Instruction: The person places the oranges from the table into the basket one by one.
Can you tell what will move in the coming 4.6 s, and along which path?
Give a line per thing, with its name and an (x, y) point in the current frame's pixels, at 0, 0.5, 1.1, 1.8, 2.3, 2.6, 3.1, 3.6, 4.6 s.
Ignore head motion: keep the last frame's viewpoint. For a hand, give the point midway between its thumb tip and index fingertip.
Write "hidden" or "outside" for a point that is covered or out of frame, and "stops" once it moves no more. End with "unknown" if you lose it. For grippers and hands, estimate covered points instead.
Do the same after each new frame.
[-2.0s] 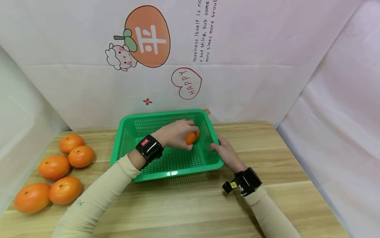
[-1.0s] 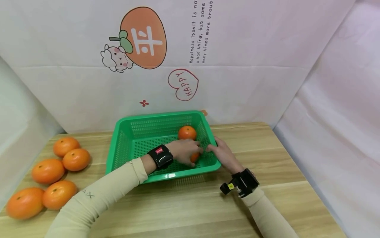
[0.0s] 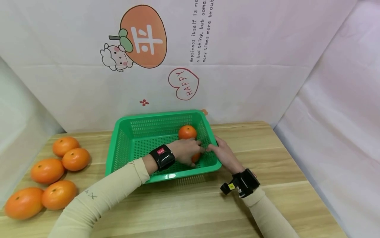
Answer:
left hand: (204, 160) (204, 159) (206, 158) (196, 142) (179, 142) (164, 138) (140, 129) (112, 130) (91, 153)

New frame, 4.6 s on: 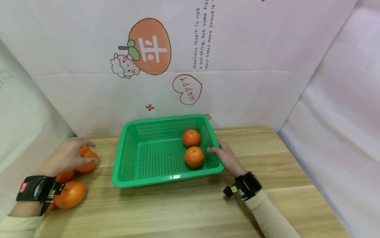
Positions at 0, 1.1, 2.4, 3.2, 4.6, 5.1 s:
orange: (85, 161) (87, 158) (92, 161) (92, 154) (123, 142) (137, 138)
left hand: (100, 154) (99, 158) (105, 166) (107, 158) (134, 148) (147, 145)

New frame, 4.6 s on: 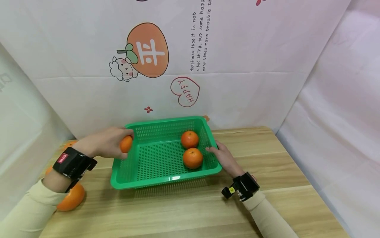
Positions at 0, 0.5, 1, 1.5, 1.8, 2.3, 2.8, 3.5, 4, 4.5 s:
orange: (121, 143) (135, 140) (152, 140) (165, 146) (168, 147) (172, 151) (174, 156) (173, 158) stops
left hand: (133, 149) (146, 147) (162, 147) (175, 152) (178, 154) (181, 156) (184, 162) stops

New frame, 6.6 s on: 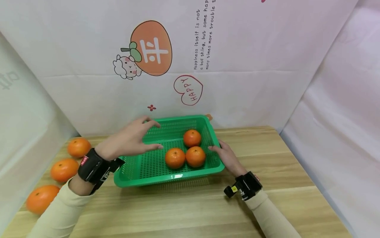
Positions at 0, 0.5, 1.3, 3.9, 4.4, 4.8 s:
left hand: (164, 138) (135, 130) (101, 154) unknown

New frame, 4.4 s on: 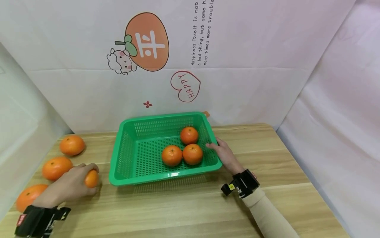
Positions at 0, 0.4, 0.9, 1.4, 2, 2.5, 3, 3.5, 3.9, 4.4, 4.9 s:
orange: hidden hidden (91, 162) (95, 153) (108, 149) (119, 145) (132, 140) (146, 135) (154, 137) (158, 136) (166, 135)

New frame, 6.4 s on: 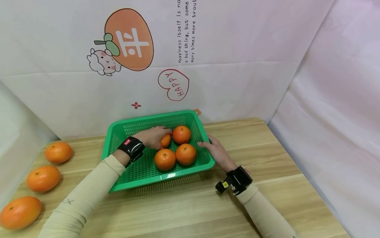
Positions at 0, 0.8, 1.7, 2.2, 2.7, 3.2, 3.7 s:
left hand: (172, 141) (174, 140) (176, 133) (174, 134) (157, 137) (131, 139) (107, 143)

